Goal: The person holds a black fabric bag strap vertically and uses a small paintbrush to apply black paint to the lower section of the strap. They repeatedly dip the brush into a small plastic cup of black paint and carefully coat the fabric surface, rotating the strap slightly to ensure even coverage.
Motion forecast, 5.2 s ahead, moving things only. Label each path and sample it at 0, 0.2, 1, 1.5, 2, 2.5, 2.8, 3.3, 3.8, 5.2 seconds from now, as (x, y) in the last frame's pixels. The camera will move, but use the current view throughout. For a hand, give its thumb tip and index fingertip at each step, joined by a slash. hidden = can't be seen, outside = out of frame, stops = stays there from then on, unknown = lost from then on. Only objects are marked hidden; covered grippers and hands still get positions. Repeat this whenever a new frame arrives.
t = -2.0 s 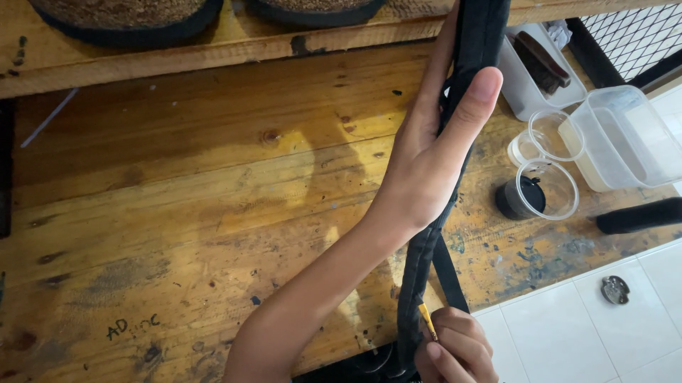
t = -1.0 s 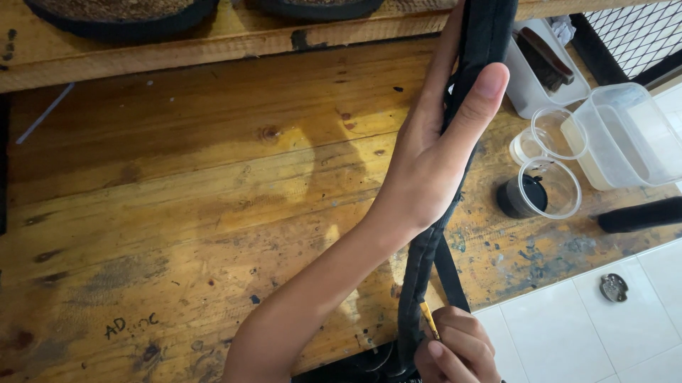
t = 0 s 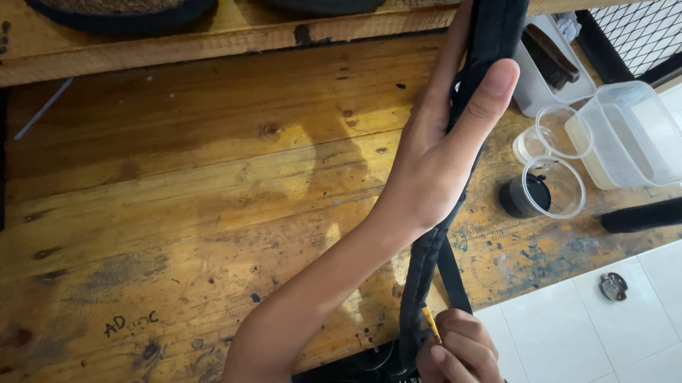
black padded bag strap: (467, 183) (467, 183) (467, 183) (465, 181) (465, 181) (467, 180) (467, 181) (466, 181) (463, 140) (466, 142)
small paintbrush: (439, 342) (437, 343) (446, 345) (445, 349) (441, 344) (449, 346) (444, 341) (441, 343) (637, 265) (500, 309)
left hand: (499, 72)/outside (498, 74)/outside (496, 73)/outside (495, 70)/outside (491, 73)/outside (496, 71)/outside (497, 74)/outside (497, 72)/(475, 2) (460, 85)/(462, 62) (474, 68)/(454, 36)
right hand: (430, 331)/(434, 343) (430, 332)/(434, 346) (440, 351)/(455, 342) (430, 333)/(452, 341) (433, 333)/(450, 341) (430, 330)/(455, 341) (442, 342)/(455, 341) (441, 346)/(448, 341) (621, 238)/(617, 242) (508, 294)/(514, 315)

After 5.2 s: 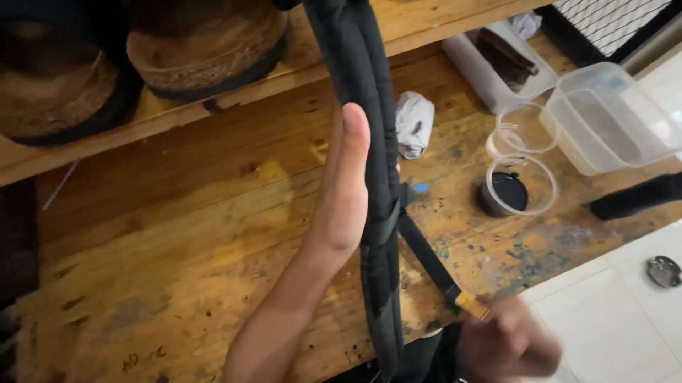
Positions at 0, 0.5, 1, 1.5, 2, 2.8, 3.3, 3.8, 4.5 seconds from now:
small paintbrush: (488, 317) (420, 349) (422, 355) (422, 354) (423, 354) (427, 347) (431, 342) (431, 339) (426, 347)
left hand: (352, 114)/(363, 77) (348, 111)/(353, 79) (352, 112)/(362, 81) (352, 114)/(373, 75) (349, 114)/(359, 86) (355, 115)/(363, 82) (354, 122)/(346, 98) (348, 119)/(362, 114) (350, 112)/(372, 75)
right hand: (493, 300)/(504, 322) (413, 347)/(413, 336) (424, 354)/(418, 344) (434, 366)/(426, 352) (435, 368)/(429, 354) (446, 366)/(434, 348) (456, 363)/(438, 346) (458, 360)/(438, 343) (453, 362)/(436, 348)

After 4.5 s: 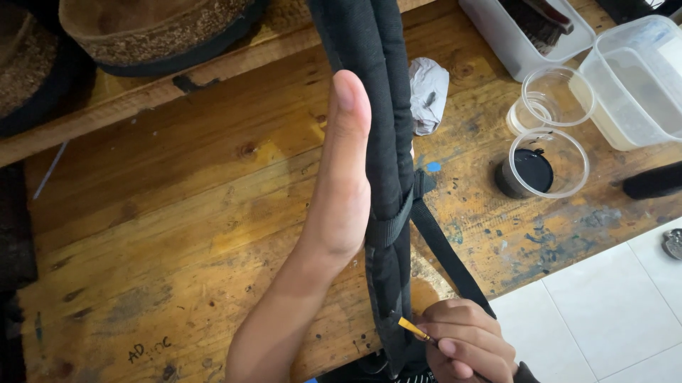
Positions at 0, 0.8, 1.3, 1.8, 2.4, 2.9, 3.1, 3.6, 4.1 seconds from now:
black padded bag strap: (389, 155) (390, 155) (390, 154) (388, 152) (399, 145) (402, 145) (401, 145) (397, 145) (395, 145)
small paintbrush: (436, 343) (435, 345) (437, 338) (439, 330) (443, 327) (448, 325) (440, 326) (450, 334) (433, 337)
left hand: (345, 83)/(374, 33) (346, 85)/(369, 40) (345, 85)/(360, 51) (338, 81)/(389, 64) (323, 77)/(427, 110) (321, 72)/(423, 109) (320, 74)/(425, 111) (316, 71)/(425, 103) (314, 70)/(420, 104)
right hand: (466, 361)/(446, 343) (462, 367)/(443, 348) (465, 352)/(447, 339) (468, 344)/(448, 330) (475, 342)/(452, 326) (480, 344)/(457, 325) (471, 343)/(448, 326) (474, 350)/(460, 338) (450, 351)/(439, 342)

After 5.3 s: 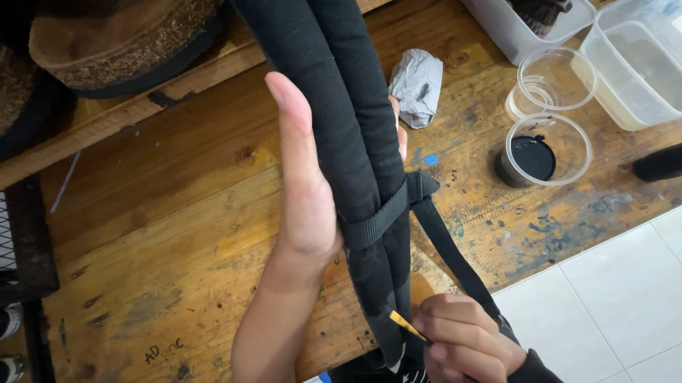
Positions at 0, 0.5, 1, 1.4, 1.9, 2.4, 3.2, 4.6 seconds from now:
black padded bag strap: (360, 151) (366, 148) (365, 129) (362, 125) (370, 127) (362, 140) (358, 135) (356, 133)
small paintbrush: (429, 343) (488, 343) (620, 169) (601, 158) (650, 185) (438, 334) (417, 325) (416, 314)
left hand: (268, 84)/(389, 104) (275, 84)/(394, 104) (273, 85)/(401, 107) (273, 82)/(396, 98) (277, 84)/(402, 103) (273, 78)/(410, 103) (273, 73)/(407, 112) (269, 75)/(402, 108)
right hand: (444, 353)/(439, 347) (514, 355)/(513, 356) (590, 154)/(581, 157) (572, 146)/(567, 153) (613, 158)/(607, 160) (439, 346)/(441, 336) (429, 336)/(420, 328) (435, 333)/(420, 314)

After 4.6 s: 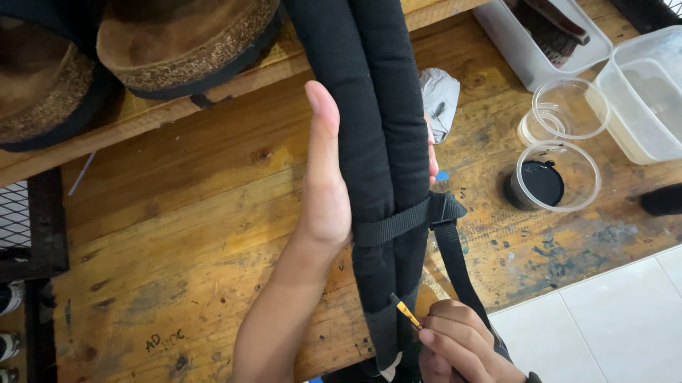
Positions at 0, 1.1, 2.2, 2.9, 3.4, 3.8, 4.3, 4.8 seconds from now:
small paintbrush: (420, 327) (421, 328) (426, 340) (420, 338) (428, 337) (428, 332) (430, 335) (654, 252)
right hand: (437, 347)/(423, 327) (441, 352)/(427, 327) (451, 355)/(428, 339) (443, 357)/(423, 341) (450, 354)/(428, 337) (454, 352)/(430, 333) (457, 352)/(433, 338) (629, 218)/(618, 219)

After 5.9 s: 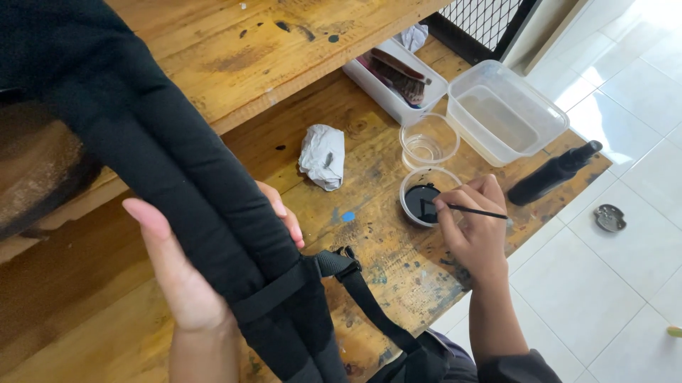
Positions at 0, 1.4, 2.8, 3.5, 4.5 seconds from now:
black padded bag strap: (218, 229) (249, 231) (232, 234) stops
small paintbrush: (460, 209) (373, 378) (360, 373) (354, 375) (353, 375)
right hand: (443, 198)/(439, 207) outside/(374, 379) outside/(360, 377) outside/(355, 379) outside/(349, 378)

